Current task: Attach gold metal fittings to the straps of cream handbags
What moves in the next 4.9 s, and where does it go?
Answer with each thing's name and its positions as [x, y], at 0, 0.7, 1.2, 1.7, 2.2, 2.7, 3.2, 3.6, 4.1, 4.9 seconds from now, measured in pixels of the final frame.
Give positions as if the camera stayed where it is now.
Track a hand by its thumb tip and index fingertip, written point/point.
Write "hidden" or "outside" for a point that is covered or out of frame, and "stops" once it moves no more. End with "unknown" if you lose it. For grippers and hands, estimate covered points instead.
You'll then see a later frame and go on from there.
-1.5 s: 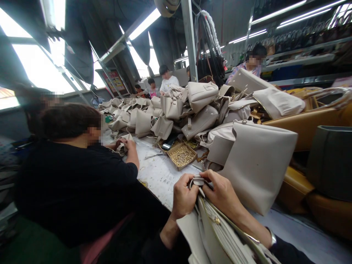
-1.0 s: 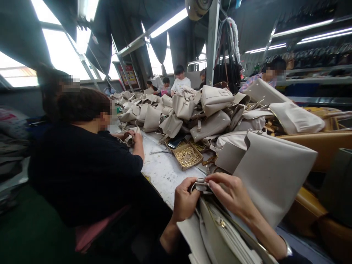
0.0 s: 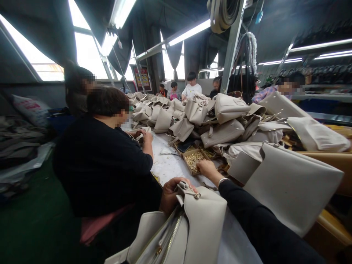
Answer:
cream handbag with buckle strap: [181, 231] [191, 225] [205, 235] [210, 233] [211, 237] [210, 240] [211, 242] [213, 244] [215, 244] [213, 225]
small gold screw fitting: hidden [200, 162] [211, 192] [210, 192] hidden hidden hidden hidden hidden hidden
left hand: [189, 191]/[186, 188] [193, 194]/[190, 189] [209, 202]/[203, 195] [204, 198]/[199, 192] [206, 205]/[197, 200] [203, 209]/[196, 203] [208, 208]/[197, 201] [210, 208]/[199, 201] [211, 208]/[200, 202] [220, 215]/[207, 204]
right hand: [196, 170]/[198, 167] [201, 160]/[199, 161] [214, 189]/[211, 193] [211, 190]/[209, 193] [211, 193]/[210, 196] [207, 196]/[207, 201] [212, 197]/[212, 205] [216, 199]/[219, 209] [213, 191]/[221, 211] [224, 206]/[220, 212]

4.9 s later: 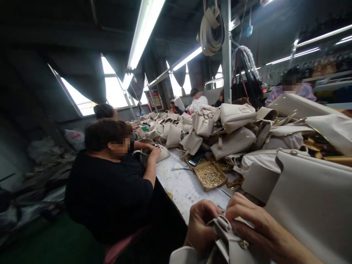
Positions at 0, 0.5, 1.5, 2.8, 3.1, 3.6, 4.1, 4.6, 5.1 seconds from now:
cream handbag with buckle strap: [223, 248] [224, 258] [225, 258] [221, 233] [217, 226] [201, 218] [230, 246] [251, 252] [239, 255]
left hand: [230, 236]/[216, 223] [231, 244]/[217, 223] [233, 244]/[219, 225] [186, 181]/[180, 175] [182, 194]/[176, 188] [174, 214]/[165, 204] [208, 258]/outside [230, 236]/[242, 226] [218, 216]/[222, 222]
right hand: [232, 225]/[229, 233] [225, 221]/[236, 236] [230, 227]/[231, 239] outside/[255, 224] [256, 260]/[253, 221] [238, 212]/[229, 192] [240, 199]/[228, 187] [235, 202]/[224, 193] [221, 202]/[213, 198]

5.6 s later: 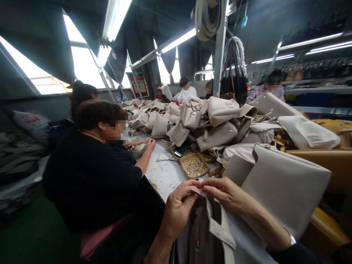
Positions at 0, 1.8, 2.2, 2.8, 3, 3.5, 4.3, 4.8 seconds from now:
cream handbag with buckle strap: [206, 231] [199, 196] [203, 207] [211, 231] [213, 232] [219, 236] [216, 242] [208, 241]
gold metal stud fitting: hidden hidden [187, 146] [210, 180] [210, 187] [214, 187] [216, 193] [227, 197]
left hand: [198, 193]/[203, 194] [190, 187]/[195, 191] unknown
right hand: [204, 186]/[199, 191] [187, 148]/[189, 147] [186, 141]/[186, 142] [211, 180]/[211, 179] [213, 187]/[213, 187] [217, 189]/[216, 189] [220, 194]/[219, 198] [227, 195]/[227, 198]

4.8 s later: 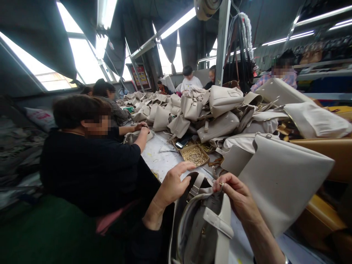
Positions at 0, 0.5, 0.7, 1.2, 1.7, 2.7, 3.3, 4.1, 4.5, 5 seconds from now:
cream handbag with buckle strap: [201, 224] [199, 228] [198, 229] [200, 229] [204, 233] [201, 230] [213, 236] [209, 241] [210, 239] [206, 239]
gold metal stud fitting: [221, 185] [220, 193] hidden hidden hidden hidden hidden hidden hidden hidden
left hand: [187, 179]/[199, 167] [207, 173]/[206, 178] [209, 164]/[202, 176] [213, 165]/[202, 172] [212, 176]/[204, 182] [211, 179]/[206, 183] [207, 175]/[206, 179] [208, 178]/[204, 182] [213, 181]/[210, 185] [216, 182]/[212, 186]
right hand: [221, 183]/[221, 186] [221, 191]/[219, 194] [215, 190]/[215, 194] [196, 186]/[198, 187] [218, 190]/[217, 200] [218, 188]/[216, 194] [207, 185]/[208, 189] [213, 192]/[213, 194] [216, 195]/[211, 196] [223, 193]/[216, 193]

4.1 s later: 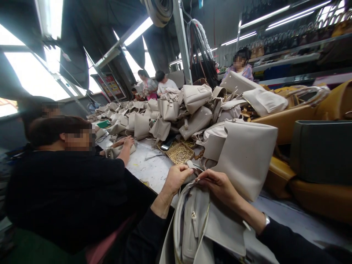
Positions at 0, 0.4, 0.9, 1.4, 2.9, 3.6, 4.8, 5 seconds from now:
cream handbag with buckle strap: [202, 226] [203, 224] [199, 224] [200, 223] [202, 222] [200, 222] [206, 202] [209, 200]
left hand: [194, 170]/[191, 175] [198, 171]/[196, 175] [200, 171]/[198, 176] [201, 171]/[200, 177] [202, 172]/[199, 178] [202, 175]/[202, 177] [192, 178]/[194, 179] [191, 179]/[195, 181]
right hand: [199, 181]/[199, 183] [203, 183]/[198, 185] [207, 179]/[202, 181] [206, 175]/[203, 179] [205, 177]/[204, 179] [208, 177]/[209, 175] [203, 165]/[191, 169] [190, 138]/[180, 137]

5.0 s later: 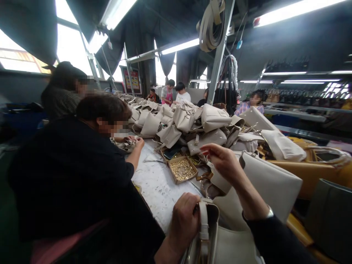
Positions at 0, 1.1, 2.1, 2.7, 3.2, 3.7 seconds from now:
cream handbag with buckle strap: [215, 238] [197, 219] [202, 228] [199, 246] [212, 258] [218, 262]
small gold screw fitting: hidden hidden hidden [180, 165] [208, 207] [214, 215]
left hand: [197, 204]/[201, 207] [186, 204]/[190, 202] [188, 204]/[192, 204] [186, 205]/[192, 202] [200, 227]/[206, 219] [205, 226]/[211, 221]
right hand: [210, 158]/[199, 153] [182, 169]/[183, 166] [183, 174]/[184, 170] [180, 166]/[179, 166] [210, 206]/[207, 209] [216, 214]/[213, 217]

